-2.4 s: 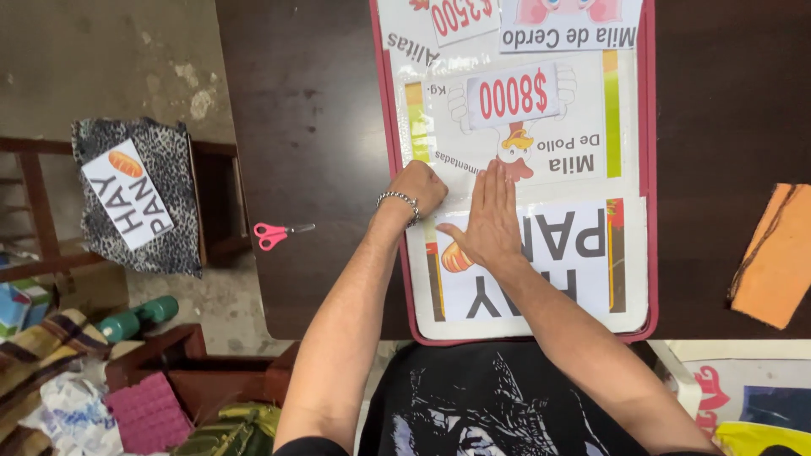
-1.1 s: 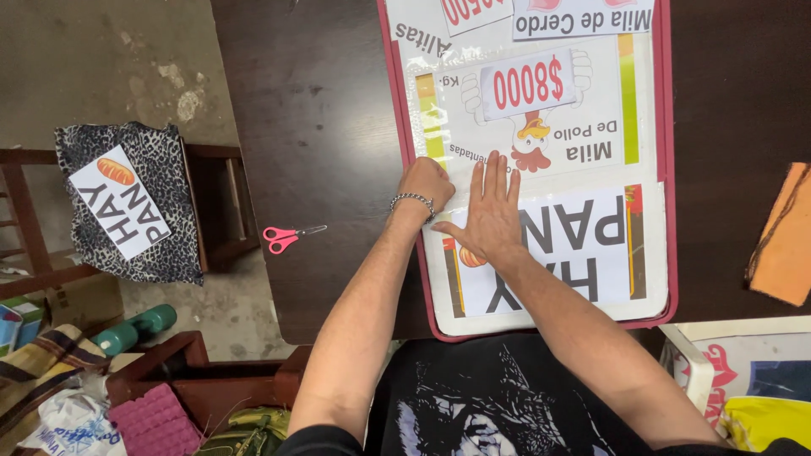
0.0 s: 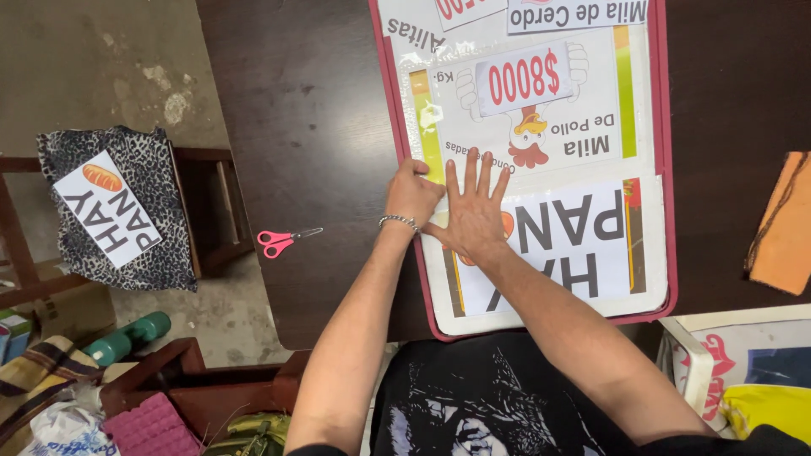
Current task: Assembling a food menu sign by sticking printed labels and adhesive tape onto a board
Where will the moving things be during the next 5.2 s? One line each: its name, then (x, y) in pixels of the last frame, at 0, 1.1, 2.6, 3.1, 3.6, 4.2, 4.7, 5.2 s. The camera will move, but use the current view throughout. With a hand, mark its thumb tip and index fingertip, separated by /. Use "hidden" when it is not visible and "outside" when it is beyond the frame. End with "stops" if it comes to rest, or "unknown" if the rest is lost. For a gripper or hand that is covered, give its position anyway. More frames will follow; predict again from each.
left hand: (440, 188)/(426, 173) (518, 171)/(491, 124) (550, 210)/(527, 181) (559, 226)/(525, 181) (512, 217)/(456, 172) (508, 236)/(453, 196) (503, 230)/(442, 184) (505, 221)/(449, 176)
right hand: (416, 227)/(448, 163) (486, 243)/(497, 207) (495, 253)/(500, 206) (505, 252)/(510, 200) (519, 246)/(530, 203) (543, 230)/(557, 186) (627, 191)/(675, 142) (629, 188)/(675, 140)

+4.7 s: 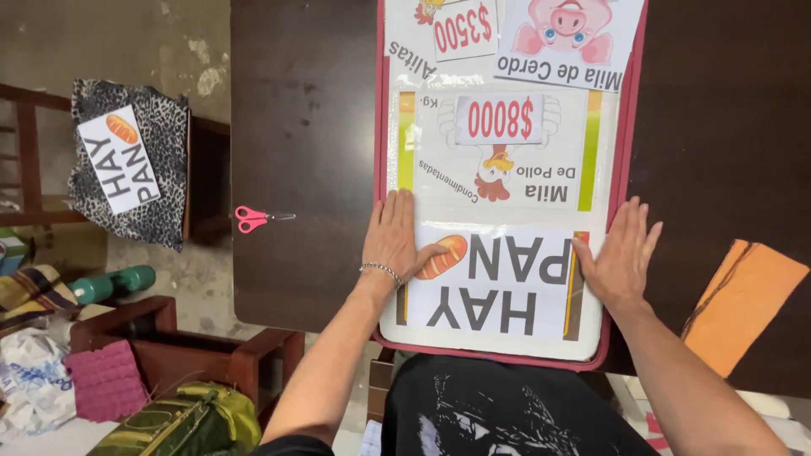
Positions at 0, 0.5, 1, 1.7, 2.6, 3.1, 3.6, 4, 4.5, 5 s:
left hand: (452, 245)/(408, 191) (457, 237)/(416, 185) (467, 264)/(437, 196) (493, 241)/(442, 193) (566, 240)/(509, 188) (533, 248)/(484, 186) (464, 223)/(411, 178) (452, 239)/(411, 197) (487, 249)/(449, 203) (555, 250)/(504, 197)

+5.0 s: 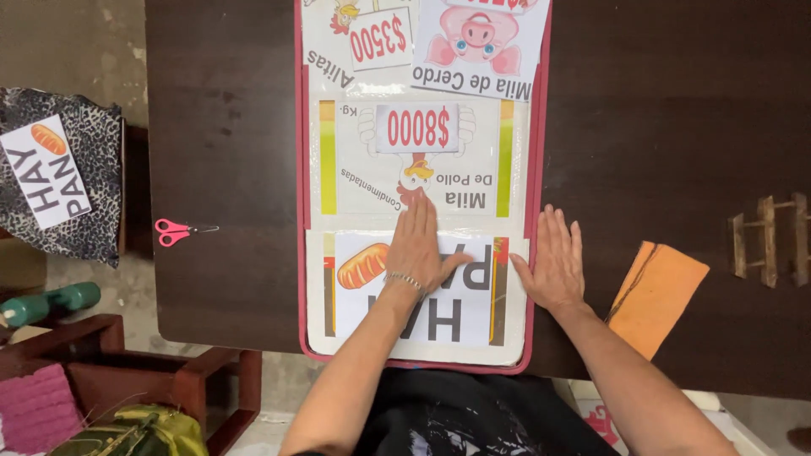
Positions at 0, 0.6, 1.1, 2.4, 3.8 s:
left hand: (476, 263)/(429, 210) (481, 247)/(429, 202) (524, 278)/(482, 217) (559, 299)/(529, 230) (409, 235)/(359, 201)

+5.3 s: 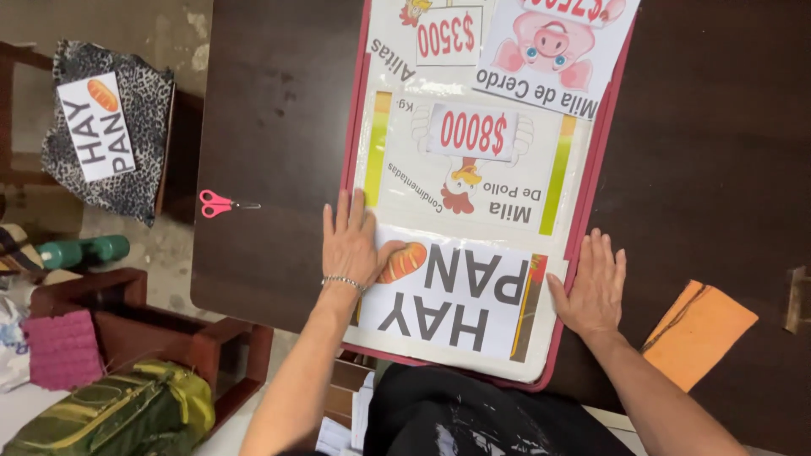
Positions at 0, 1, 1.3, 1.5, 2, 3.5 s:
left hand: (408, 245)/(372, 215) (539, 272)/(491, 212) (606, 303)/(572, 228) (600, 307)/(575, 238) (422, 287)/(413, 261) (327, 301)/(309, 265)
right hand: (546, 276)/(584, 239) (550, 274)/(582, 239) (554, 279)/(580, 238) (560, 279)/(581, 239) (549, 277)/(583, 241) (538, 360)/(567, 347)

